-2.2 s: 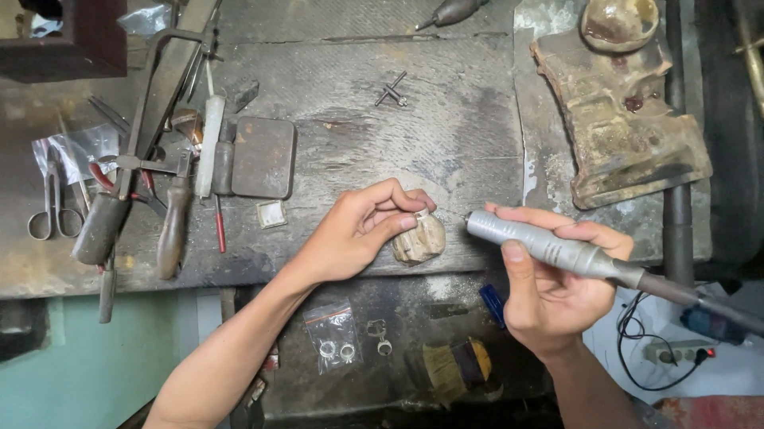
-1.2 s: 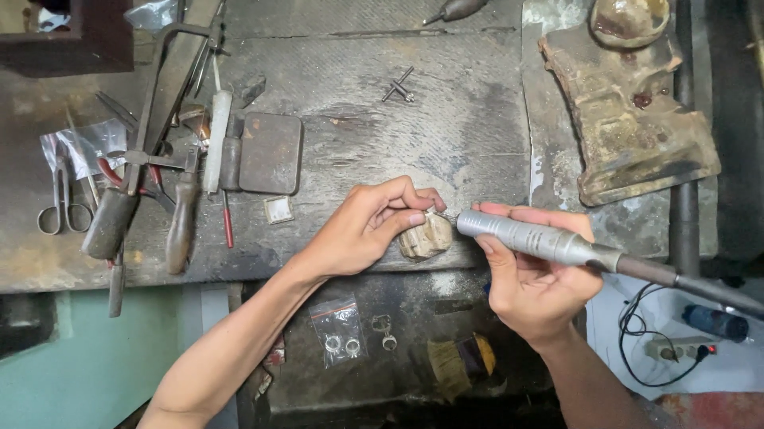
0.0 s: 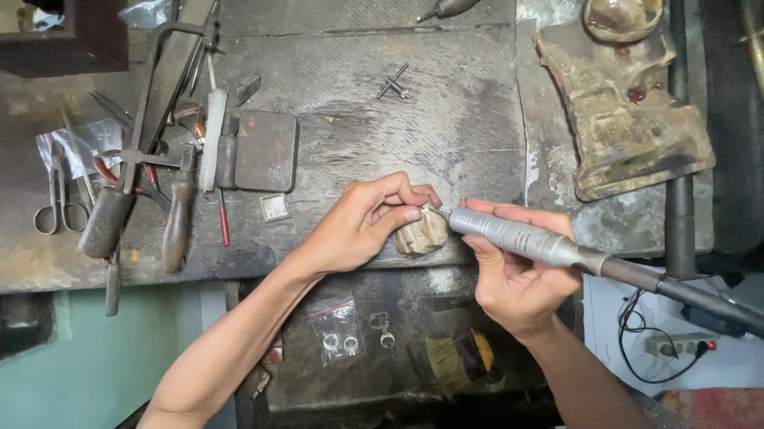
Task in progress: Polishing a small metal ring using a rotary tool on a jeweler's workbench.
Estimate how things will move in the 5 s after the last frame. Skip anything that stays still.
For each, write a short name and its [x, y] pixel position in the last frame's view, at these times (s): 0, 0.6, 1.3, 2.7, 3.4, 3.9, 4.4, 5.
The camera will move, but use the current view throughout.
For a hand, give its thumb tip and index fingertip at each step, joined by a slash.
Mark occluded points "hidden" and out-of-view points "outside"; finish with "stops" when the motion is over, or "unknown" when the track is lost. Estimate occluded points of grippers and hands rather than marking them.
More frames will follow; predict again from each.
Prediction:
silver rotary tool handpiece: [524, 241] [537, 247] [531, 242] [521, 243] [561, 242] [533, 243] [527, 235] [534, 235]
right hand: [467, 232]/[501, 211] [483, 237]/[522, 223] [480, 233]/[513, 219] [462, 236]/[497, 215] [512, 231]/[573, 220] [485, 237]/[534, 224] [468, 232]/[501, 211] [476, 228]/[511, 210]

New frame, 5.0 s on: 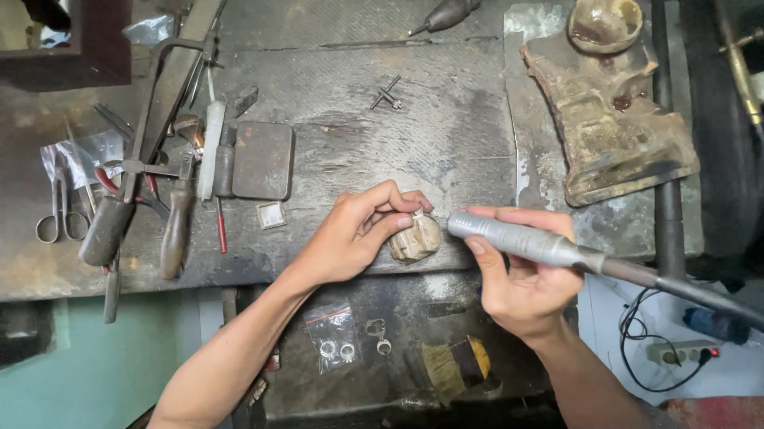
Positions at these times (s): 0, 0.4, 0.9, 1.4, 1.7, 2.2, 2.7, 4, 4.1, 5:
silver rotary tool handpiece: [524, 242] [544, 211] [541, 202] [539, 201] [539, 202] [536, 201] [537, 201] [544, 232] [536, 234] [526, 241]
small silver ring: [418, 214] [416, 213] [415, 210] [415, 208] [406, 200] [400, 200] [406, 202] [415, 213] stops
left hand: [409, 218]/[403, 222] [407, 217]/[411, 215] [408, 218]/[413, 200] [406, 218]/[421, 199] [397, 201]/[409, 190] [389, 193]/[394, 199] [397, 199]/[410, 190] [406, 220]/[416, 211] stops
right hand: [467, 235]/[501, 218] [516, 209]/[560, 188] [515, 196]/[551, 181] [514, 197]/[552, 179] [514, 198]/[549, 177] [512, 197]/[547, 179] [514, 198]/[549, 176] [517, 229]/[565, 216] [507, 229]/[553, 221] [496, 239]/[541, 232]

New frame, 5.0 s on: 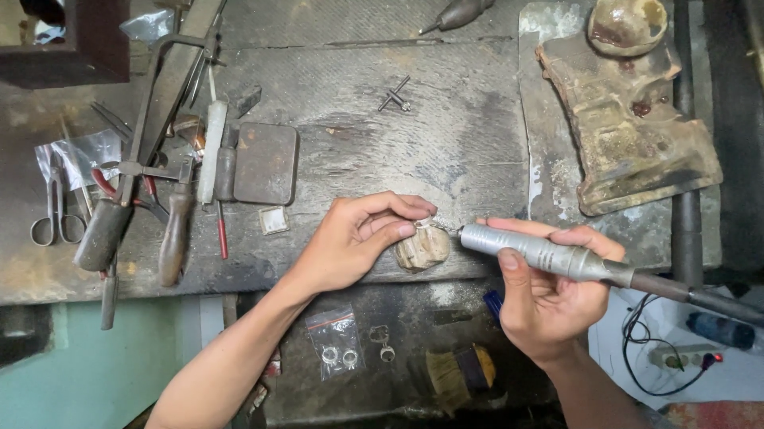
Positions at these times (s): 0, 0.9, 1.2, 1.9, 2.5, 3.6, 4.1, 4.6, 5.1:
silver rotary tool handpiece: [541, 254] [534, 258] [532, 257] [529, 261] [527, 264] [567, 261] [560, 260] [543, 256] [535, 261]
left hand: [412, 229]/[424, 221] [415, 229]/[410, 236] [414, 228]/[410, 235] [415, 228]/[412, 232] [414, 228]/[411, 232] [410, 221]/[408, 230] [409, 223]/[411, 229] stops
right hand: [508, 251]/[556, 245] [488, 249]/[521, 232] [484, 250]/[521, 234] [480, 249]/[526, 237] [480, 249]/[525, 240] [538, 251]/[592, 243] [530, 250]/[584, 239] [509, 248]/[560, 238] [487, 249]/[522, 236]

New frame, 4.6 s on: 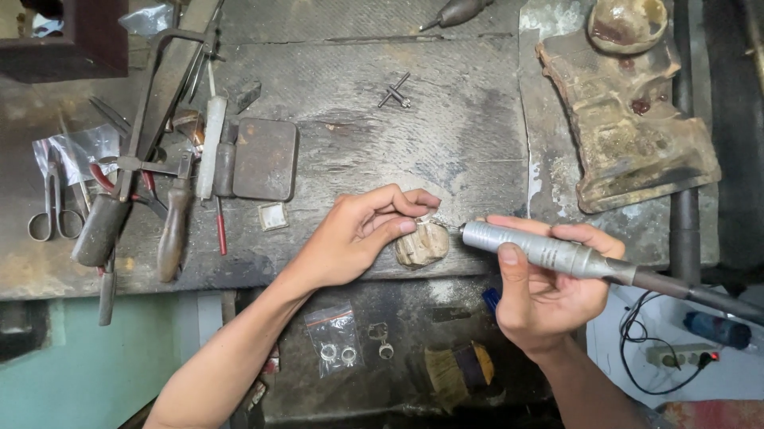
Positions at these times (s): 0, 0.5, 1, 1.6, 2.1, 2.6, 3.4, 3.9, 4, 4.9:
left hand: [414, 224]/[411, 228] [416, 222]/[414, 228] [416, 224]/[413, 228] [416, 222]/[411, 228] [416, 222]/[410, 229] [416, 222]/[412, 229] [414, 224]/[430, 212] [414, 224]/[416, 227] [414, 224]/[418, 226] [416, 226]/[413, 232]
right hand: [509, 244]/[560, 234] [487, 245]/[522, 232] [482, 248]/[512, 231] [479, 244]/[507, 229] [478, 241]/[505, 225] [497, 240]/[518, 224] [492, 247]/[531, 235] [490, 250]/[531, 238] [492, 251]/[534, 239] [479, 248]/[545, 253]

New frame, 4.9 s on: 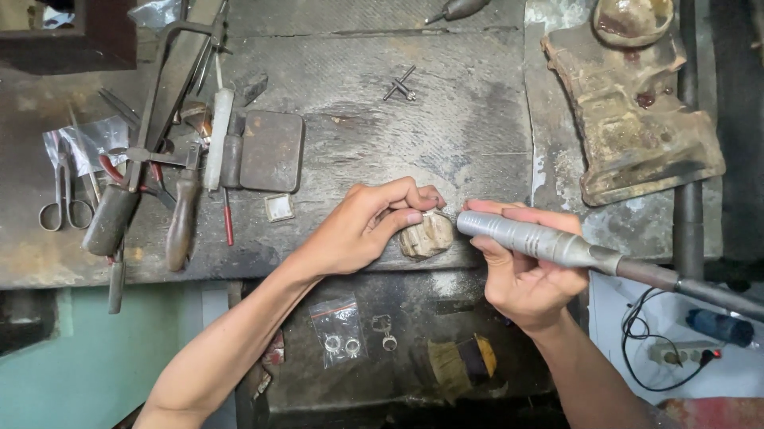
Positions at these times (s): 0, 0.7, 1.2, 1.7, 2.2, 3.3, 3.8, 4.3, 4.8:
silver rotary tool handpiece: [532, 241] [532, 240] [568, 240] [559, 213] [554, 208] [553, 202] [528, 167] stops
small silver ring: [429, 212] [428, 208] [427, 207] [408, 183] [406, 183] [413, 188] [412, 211] [396, 308] [380, 304]
flat brush with yellow and brown handle: [463, 362] [463, 362] [463, 362] [463, 362] [463, 362] [463, 362] [463, 362] [463, 362] [447, 363]
left hand: [419, 214]/[416, 220] [419, 211]/[413, 217] [416, 212]/[430, 201] [398, 184]/[413, 167] [391, 175]/[407, 169] [408, 203]/[408, 158] [403, 214]/[411, 195] [395, 321]/[404, 293] [383, 312]/[386, 282]
right hand: [482, 235]/[546, 238] [475, 234]/[508, 213] [521, 233]/[566, 222] [528, 202]/[566, 191] [522, 197]/[559, 183] [526, 191]/[561, 178] [547, 194]/[534, 185] [295, 149]/[292, 99] [444, 376]/[455, 339]

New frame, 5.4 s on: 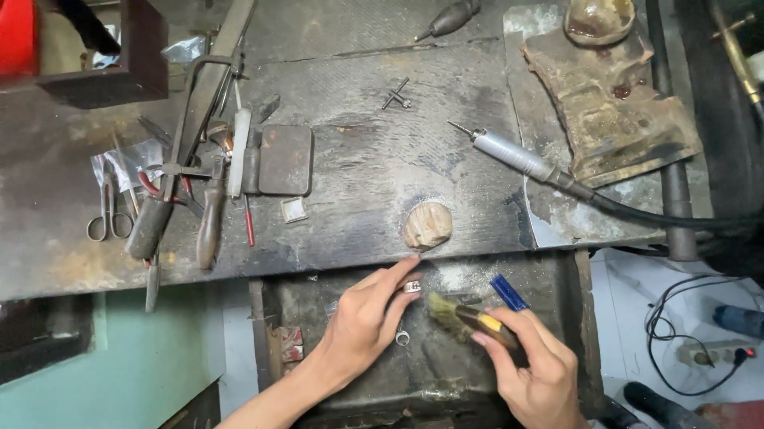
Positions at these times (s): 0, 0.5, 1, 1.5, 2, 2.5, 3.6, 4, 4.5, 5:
small silver ring: [412, 287] [406, 291] [403, 287] [408, 283] [410, 277] [425, 255] [439, 236] stops
flat brush with yellow and brown handle: [473, 322] [447, 294] [444, 293] [456, 293] [469, 286] [467, 337] [477, 325] stops
left hand: [415, 293]/[413, 258] [406, 297]/[402, 254] [403, 291]/[411, 282] [414, 291]/[410, 278] [413, 285]/[405, 277] [428, 263]/[418, 254] [442, 242]/[431, 226] [443, 244]/[431, 226] stops
right hand: [480, 335]/[487, 315] [467, 302]/[470, 283] [467, 300]/[464, 283] [483, 295]/[485, 282] [501, 288]/[500, 280] [462, 329]/[460, 321] [453, 235]/[453, 230] stops

